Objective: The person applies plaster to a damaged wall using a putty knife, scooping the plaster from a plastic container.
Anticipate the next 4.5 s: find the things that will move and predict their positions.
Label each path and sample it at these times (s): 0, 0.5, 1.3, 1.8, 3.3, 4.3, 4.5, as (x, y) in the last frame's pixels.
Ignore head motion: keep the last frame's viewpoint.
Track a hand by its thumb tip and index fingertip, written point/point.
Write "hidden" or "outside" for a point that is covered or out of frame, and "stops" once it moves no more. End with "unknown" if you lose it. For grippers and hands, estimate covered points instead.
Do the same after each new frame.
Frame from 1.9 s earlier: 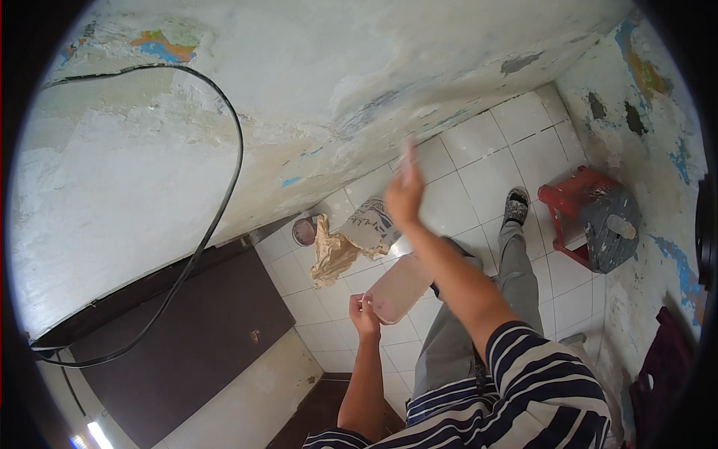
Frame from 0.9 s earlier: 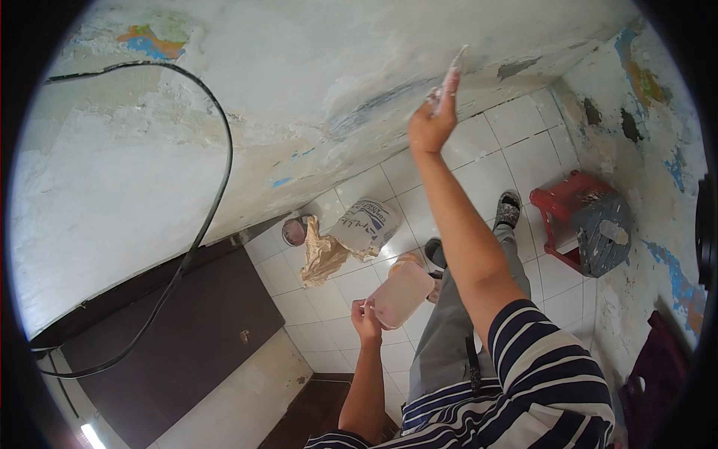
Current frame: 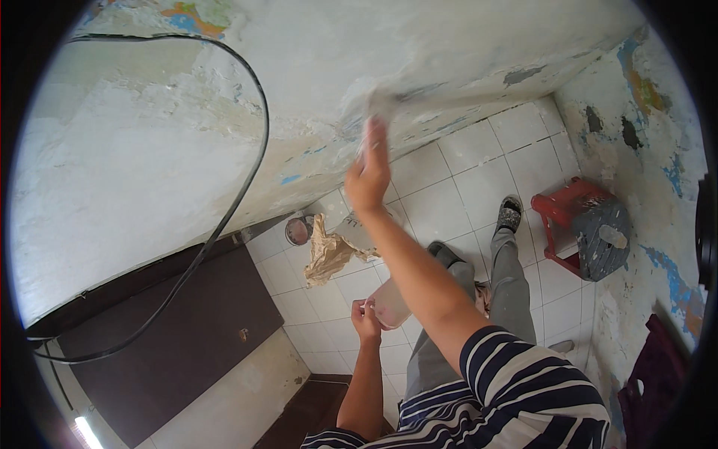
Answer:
pink plastic plaster container: (390, 304) (402, 238) (452, 166) (494, 169) (462, 198) (377, 311) (371, 318)
red putty knife: (372, 118) (454, 179) (555, 190) (514, 172) (504, 207) (350, 136) (368, 156)
left hand: (369, 299)/(370, 302) (369, 243)/(370, 247) (428, 176)/(406, 182) (485, 161)/(458, 162) (444, 180)/(424, 190) (354, 307)/(348, 315) (349, 314)/(343, 321)
right hand: (365, 149)/(370, 120) (481, 193)/(476, 168) (573, 218)/(563, 198) (525, 170)/(511, 162) (517, 192)/(501, 188) (340, 156)/(363, 127) (351, 176)/(380, 149)

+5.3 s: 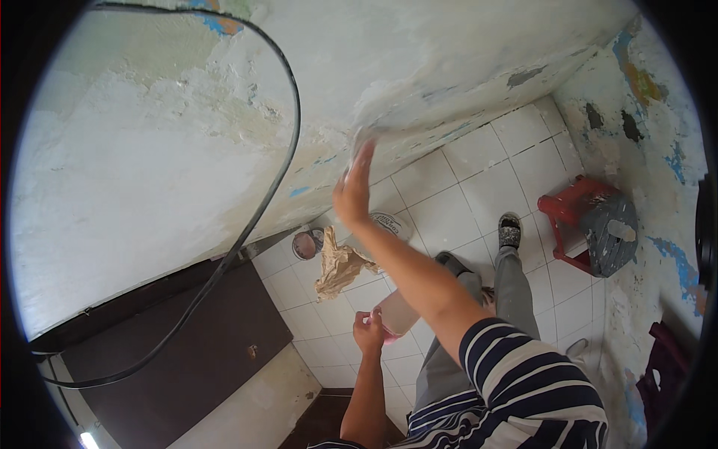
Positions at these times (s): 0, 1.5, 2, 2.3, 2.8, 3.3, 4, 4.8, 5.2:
pink plastic plaster container: (396, 314) (372, 327) (364, 327) (379, 306) (377, 325) (382, 312) (387, 309) (384, 312) (391, 305)
red putty knife: (358, 148) (349, 146) (333, 151) (394, 164) (335, 165) (367, 130) (424, 96) (345, 156) (420, 129)
left hand: (376, 309)/(371, 317) (362, 317)/(363, 320) (352, 321)/(351, 323) (356, 315)/(356, 318) (361, 322)/(361, 325) (357, 321)/(358, 324) (359, 320)/(357, 322) (362, 316)/(361, 320) (364, 312)/(363, 316)
right hand: (349, 175)/(375, 144) (333, 169)/(361, 138) (314, 178)/(342, 147) (377, 178)/(407, 152) (326, 197)/(342, 162) (353, 143)/(380, 117) (406, 108)/(435, 87) (337, 175)/(348, 146) (410, 157)/(427, 126)

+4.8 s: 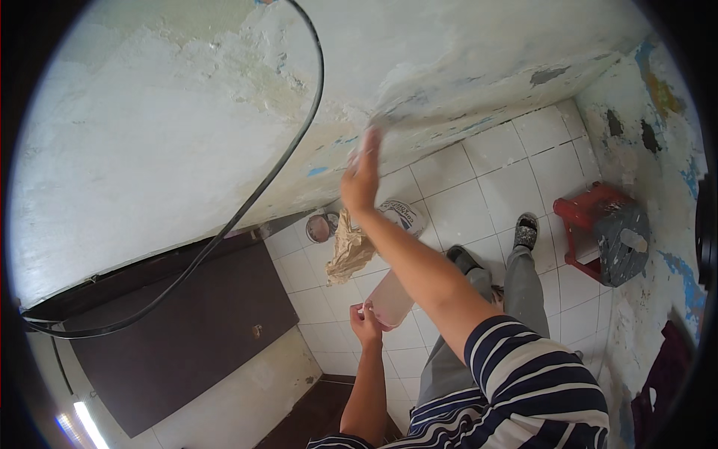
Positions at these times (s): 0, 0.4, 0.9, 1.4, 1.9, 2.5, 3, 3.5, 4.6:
pink plastic plaster container: (390, 300) (399, 293) (389, 307) (393, 308) (407, 281) (519, 190) (646, 132) hidden (672, 196)
red putty knife: (365, 139) (440, 117) (340, 161) (421, 115) (440, 215) (600, 169) (664, 189) hidden (675, 212)
left hand: (368, 302)/(368, 306) (371, 298)/(370, 302) (367, 311)/(367, 315) (366, 316)/(367, 320) (380, 290)/(379, 292) (478, 199)/(472, 198) (598, 106)/(582, 117) (650, 76)/(629, 72) (665, 151)/(642, 145)
right hand: (355, 157)/(368, 129) (429, 144)/(448, 115) (345, 185)/(345, 154) (411, 127)/(430, 103) (452, 219)/(448, 210) (628, 187)/(613, 165) (668, 236)/(669, 202) unknown

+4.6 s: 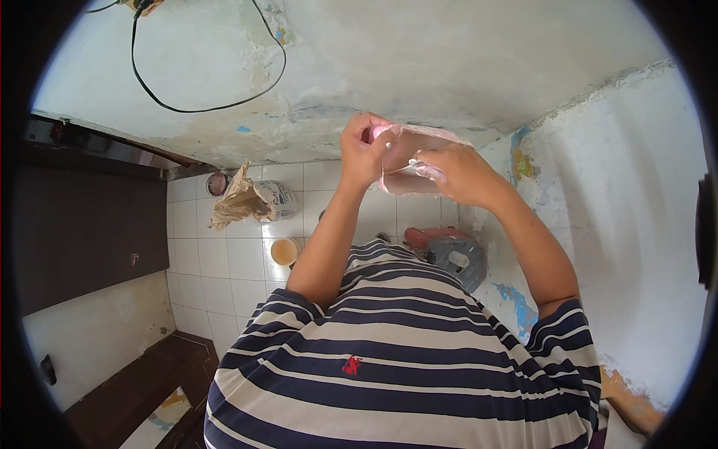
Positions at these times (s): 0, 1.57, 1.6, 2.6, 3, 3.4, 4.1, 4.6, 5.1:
pink plastic plaster container: (411, 157) (411, 167) (411, 166) (411, 180) (413, 178) (411, 177) (409, 180) (408, 183) (405, 185)
red putty knife: (416, 167) (436, 173) (435, 173) (435, 184) (423, 178) (420, 182) (416, 190) (422, 197) (425, 192)
left hand: (398, 132)/(391, 132) (416, 144)/(401, 137) (418, 145)/(401, 136) (418, 158)/(398, 151) (413, 152)/(396, 147) (402, 145)/(391, 147) (403, 141)/(394, 146) (402, 150)/(391, 152) (399, 155)/(386, 159)
right hand: (431, 174)/(421, 163) (448, 176)/(435, 162) (449, 177)/(437, 163) (442, 184)/(429, 173) (431, 184)/(420, 171) (423, 187)/(417, 179) (425, 192)/(423, 181) (431, 195)/(427, 185) (436, 194)/(436, 185)

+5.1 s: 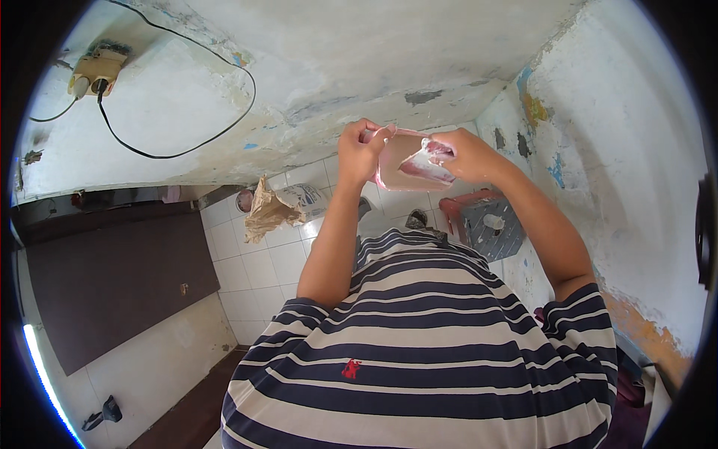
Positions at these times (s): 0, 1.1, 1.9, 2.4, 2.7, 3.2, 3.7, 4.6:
pink plastic plaster container: (406, 161) (335, 181) (275, 233) (287, 220) (285, 220) (296, 217) (289, 221) (292, 209)
red putty knife: (427, 163) (415, 112) (308, 71) (298, 78) (377, 45) (376, 47) (385, 43) (380, 52)
left hand: (390, 132)/(380, 139) (297, 188)/(302, 180) (250, 247)/(255, 242) (259, 230)/(264, 226) (258, 233)/(262, 229) (267, 226)/(269, 221) (260, 231)/(261, 225) (263, 218)/(264, 212)
right hand: (438, 162)/(437, 153) (435, 120)/(430, 108) (296, 88)/(314, 66) (296, 102)/(307, 77) (354, 69)/(378, 47) (331, 81)/(352, 57) (361, 66)/(383, 45) (356, 75)/(374, 53)

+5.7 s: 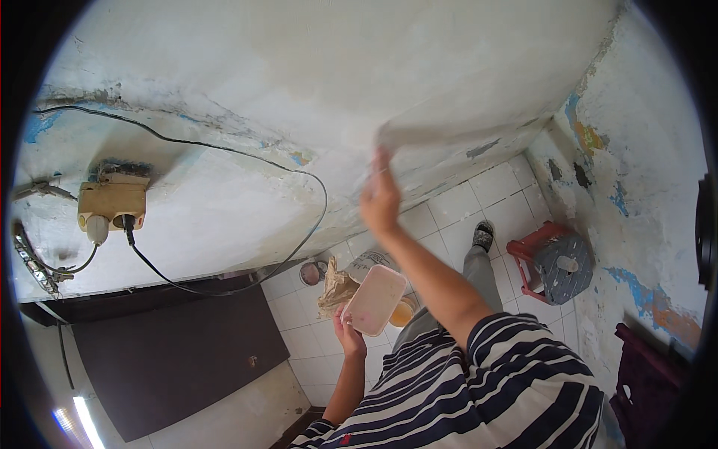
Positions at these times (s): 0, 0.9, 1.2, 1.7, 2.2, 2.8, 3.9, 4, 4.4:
pink plastic plaster container: (374, 301) (370, 301) (375, 303) (371, 307) (370, 305) (371, 298) (385, 266) (389, 264) (416, 244)
red putty knife: (378, 147) (452, 131) (360, 175) (366, 167) (348, 182) (349, 176) (366, 193) (404, 187) (466, 201)
left hand: (347, 313)/(342, 304) (342, 316)/(339, 308) (349, 312)/(345, 305) (345, 320)/(340, 311) (344, 318)/(339, 310) (343, 311)/(338, 303) (353, 276)/(352, 268) (355, 271)/(355, 265) (381, 257)/(389, 246)
right hand: (373, 177)/(380, 148) (431, 163)/(447, 135) (361, 207)/(363, 178) (365, 190)/(373, 164) (355, 209)/(353, 183) (368, 214)/(364, 184) (379, 200)/(374, 186) (418, 195)/(416, 183) (491, 216)/(487, 195)

